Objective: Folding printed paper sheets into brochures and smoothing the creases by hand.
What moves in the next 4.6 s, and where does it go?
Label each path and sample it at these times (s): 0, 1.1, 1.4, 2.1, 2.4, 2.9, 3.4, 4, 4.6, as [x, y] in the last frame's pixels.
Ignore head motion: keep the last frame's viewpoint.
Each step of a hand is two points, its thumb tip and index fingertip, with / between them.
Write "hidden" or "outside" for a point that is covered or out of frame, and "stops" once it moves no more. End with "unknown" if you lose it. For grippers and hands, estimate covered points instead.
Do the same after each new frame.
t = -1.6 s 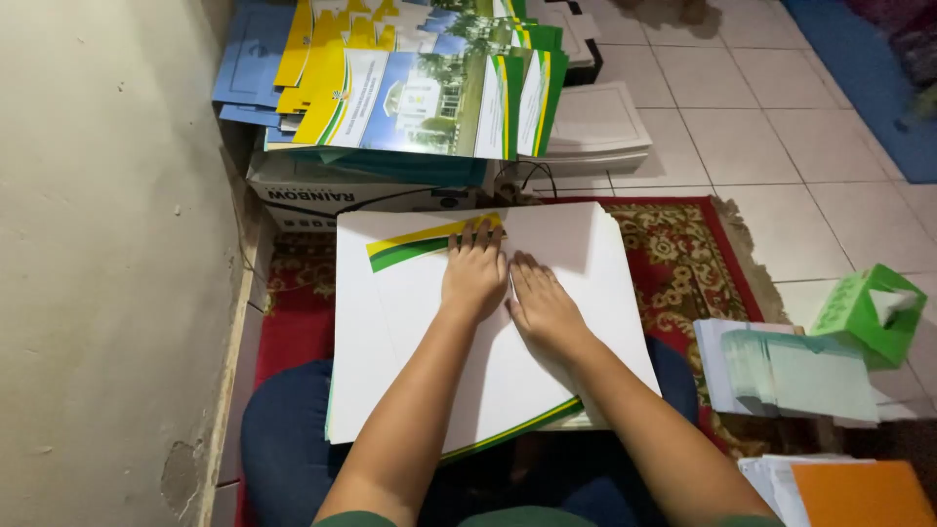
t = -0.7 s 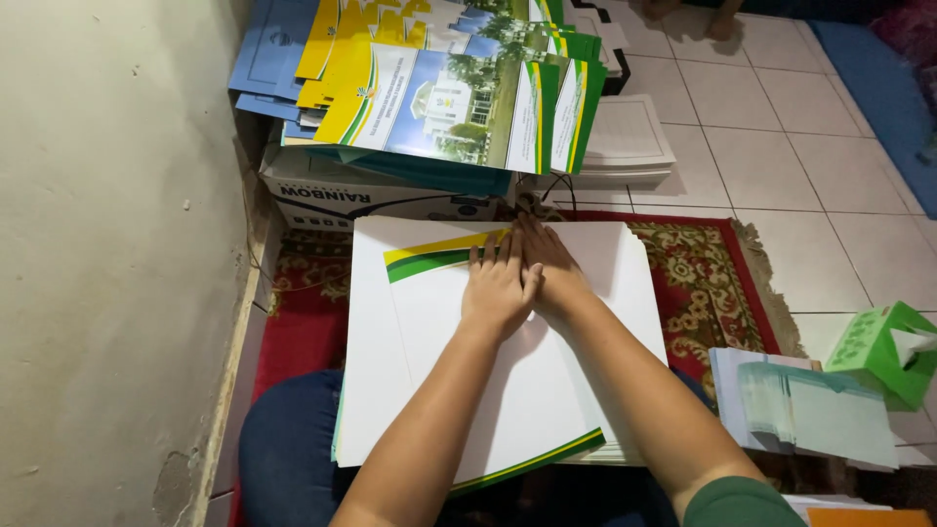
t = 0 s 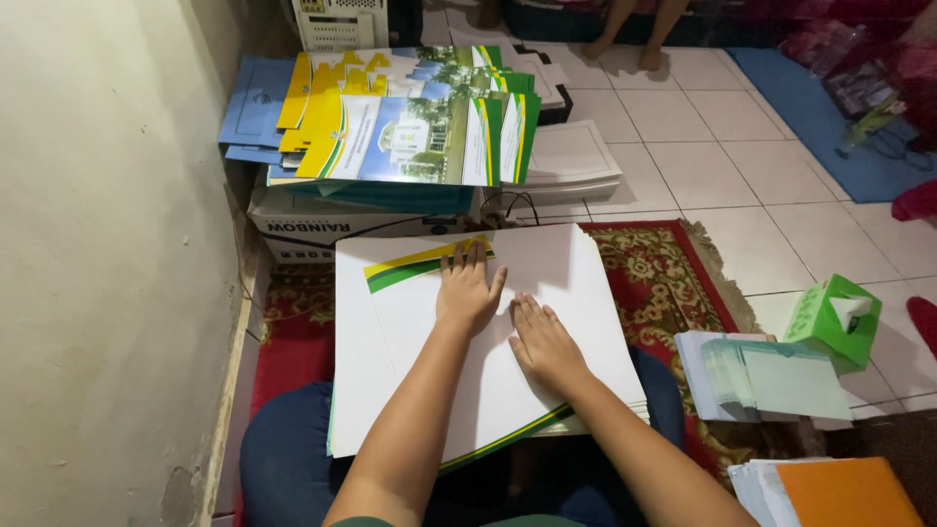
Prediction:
left hand: [508, 271]/[482, 247] [504, 269]/[481, 246] [507, 267]/[483, 246] [501, 265]/[481, 248] [503, 280]/[488, 255] [505, 265]/[488, 232] [505, 272]/[488, 240] [508, 276]/[484, 243] [512, 295]/[497, 268]
right hand: [509, 336]/[514, 305] [506, 326]/[511, 293] [499, 309]/[500, 275] [491, 292]/[490, 252] [516, 330]/[525, 300] [515, 331]/[527, 292] [517, 337]/[527, 297] [511, 317]/[507, 278] [523, 352]/[525, 313]

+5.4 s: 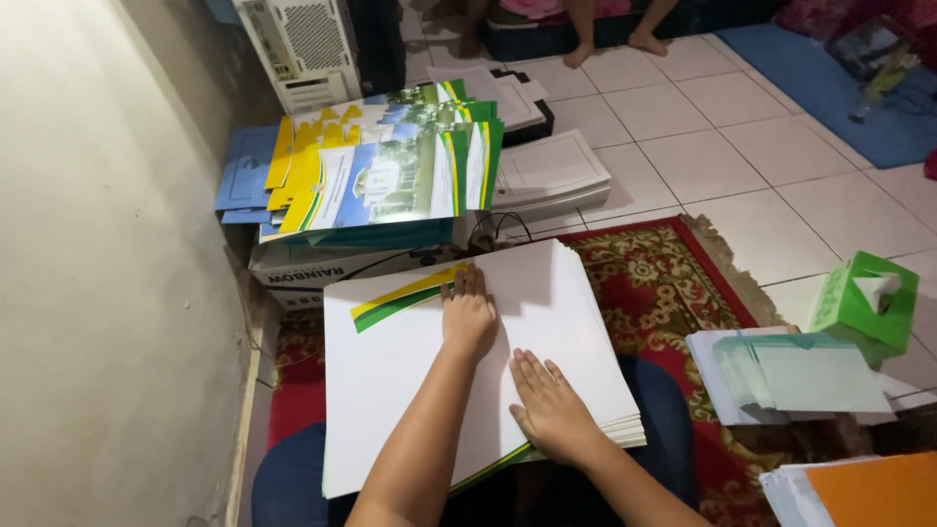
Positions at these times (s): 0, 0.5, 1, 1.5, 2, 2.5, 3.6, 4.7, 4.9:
left hand: [488, 297]/[475, 270] [476, 289]/[462, 270] [475, 283]/[452, 266] [488, 292]/[475, 262] [484, 258]/[451, 242] [472, 321]/[452, 293] [476, 332]/[466, 299] [501, 359]/[492, 323] [478, 365]/[465, 325]
right hand: [515, 405]/[516, 361] [477, 336]/[484, 306] [461, 304]/[452, 268] [509, 386]/[512, 348] [509, 398]/[510, 355] [478, 321]/[476, 286] [494, 363]/[490, 325] [504, 378]/[506, 337] [507, 383]/[515, 350]

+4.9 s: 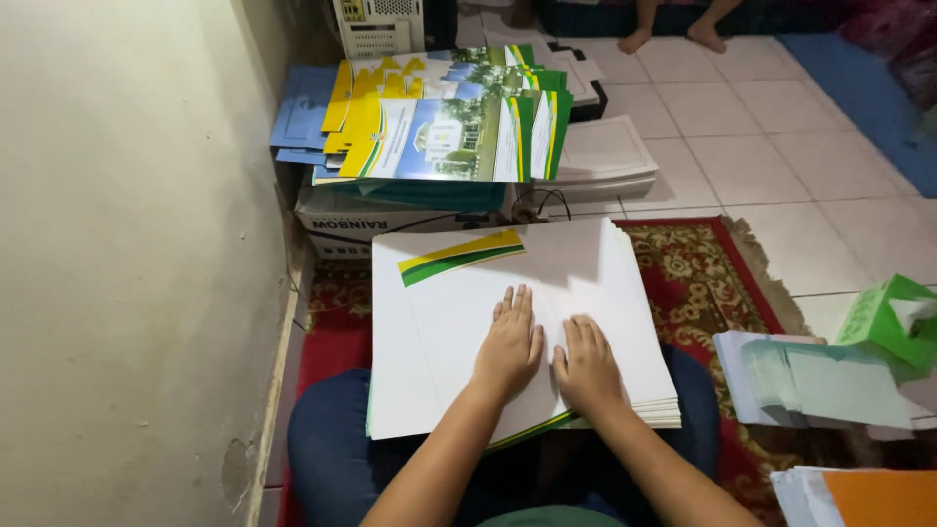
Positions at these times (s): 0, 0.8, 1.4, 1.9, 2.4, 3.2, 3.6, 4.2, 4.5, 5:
printed brochure sheet with yellow and green bands: [483, 340] [513, 274] [439, 121] [438, 109] stops
printed brochure sheet with white reverse side: hidden [514, 320] [514, 320] [514, 320] [514, 320] [510, 320] [520, 318] [451, 318] [469, 334] [469, 327]
left hand: [538, 330]/[528, 291] [479, 319]/[475, 284] [483, 335]/[489, 308] [482, 332]/[479, 302] [517, 329]/[510, 294] [536, 338]/[524, 308] [527, 340]/[519, 313] [360, 315]/[389, 306] [397, 344]/[395, 343] [416, 340]/[404, 330]
right hand: [557, 352]/[566, 323] [612, 278]/[615, 281] [470, 174]/[461, 164] [457, 201]/[448, 170] [580, 384]/[562, 358] [651, 353]/[661, 340] [669, 312]/[657, 304] [589, 344]/[579, 327] [583, 343]/[573, 325] [560, 346]/[555, 328]

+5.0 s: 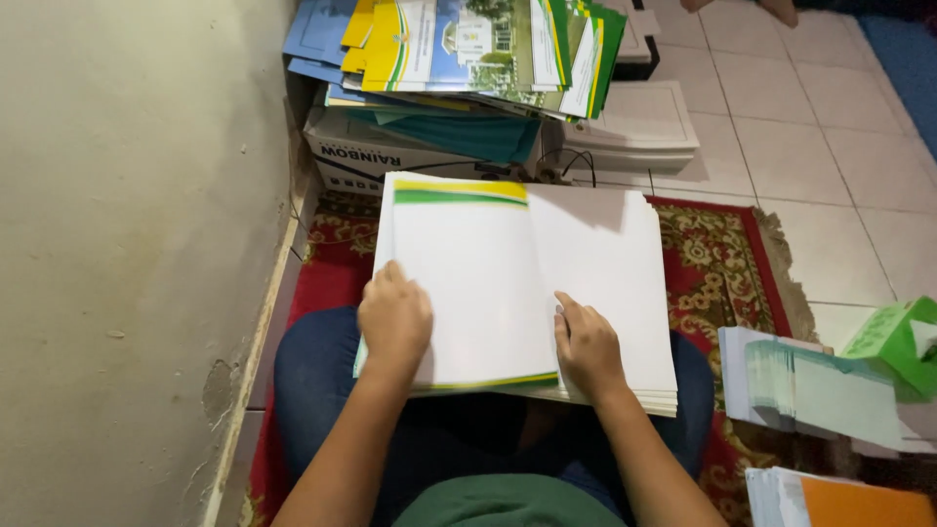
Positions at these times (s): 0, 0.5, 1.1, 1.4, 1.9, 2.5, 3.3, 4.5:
left hand: [412, 291]/[401, 279] [400, 311]/[389, 287] [527, 255]/[525, 224] stops
right hand: [560, 317]/[558, 298] [561, 311]/[559, 318] [540, 325]/[549, 293] [537, 323]/[543, 285] stops

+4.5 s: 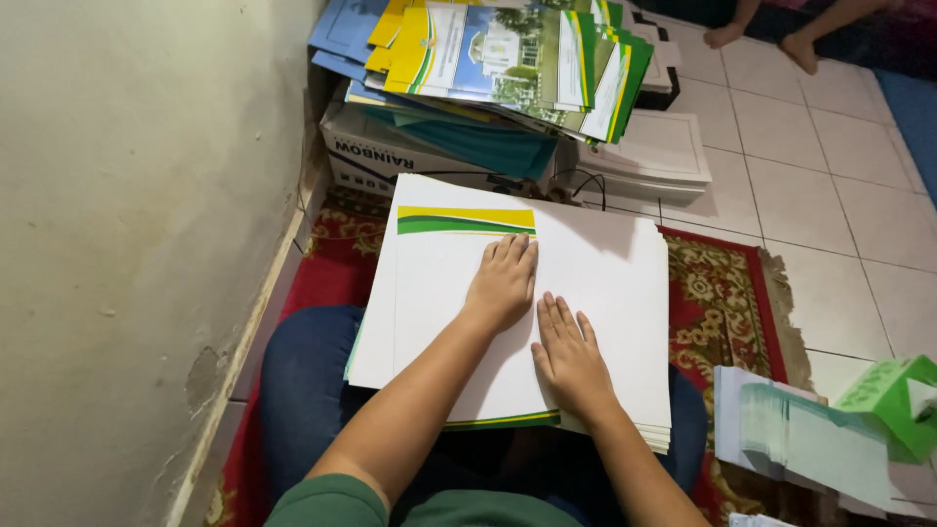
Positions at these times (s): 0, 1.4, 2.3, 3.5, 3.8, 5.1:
left hand: [531, 272]/[535, 245] [533, 270]/[534, 234] [541, 262]/[533, 233] [533, 264]/[519, 231] [530, 264]/[524, 242] [548, 266]/[522, 239]
right hand: [533, 343]/[538, 303] [530, 319]/[538, 278] [527, 298]/[540, 253] [523, 301]/[531, 262] [527, 354]/[541, 314] [521, 289]/[528, 247]

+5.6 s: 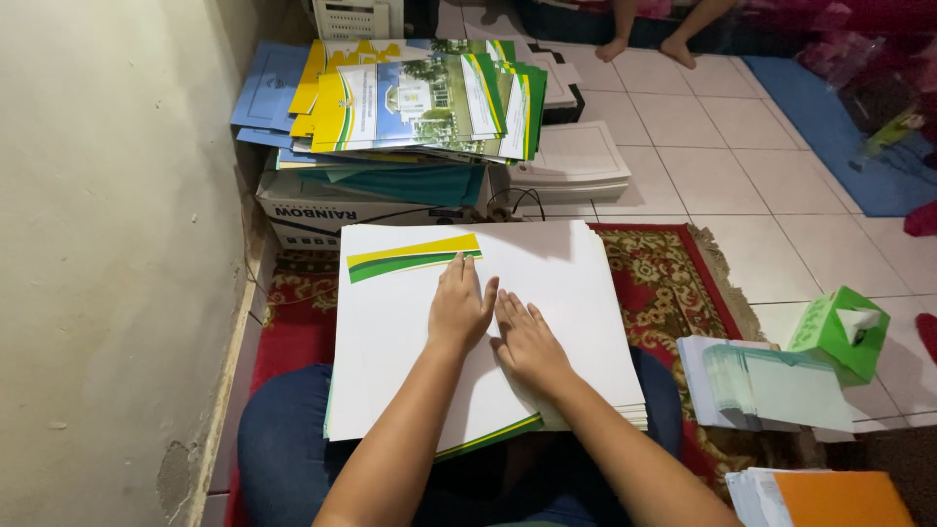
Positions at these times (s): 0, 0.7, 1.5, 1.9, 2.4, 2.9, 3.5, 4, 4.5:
left hand: [499, 279]/[470, 262] [495, 274]/[470, 255] [483, 283]/[471, 262] [485, 282]/[475, 259] [492, 268]/[473, 240] [499, 263]/[482, 234] [479, 261]/[456, 236] [479, 261]/[454, 235] [500, 289]/[493, 252]
right hand: [492, 336]/[494, 299] [474, 274]/[471, 236] [498, 360]/[501, 320] [497, 359]/[501, 320] [502, 353]/[508, 308] [504, 358]/[510, 317] [492, 324]/[493, 287] [468, 263]/[471, 229] [496, 354]/[501, 317]

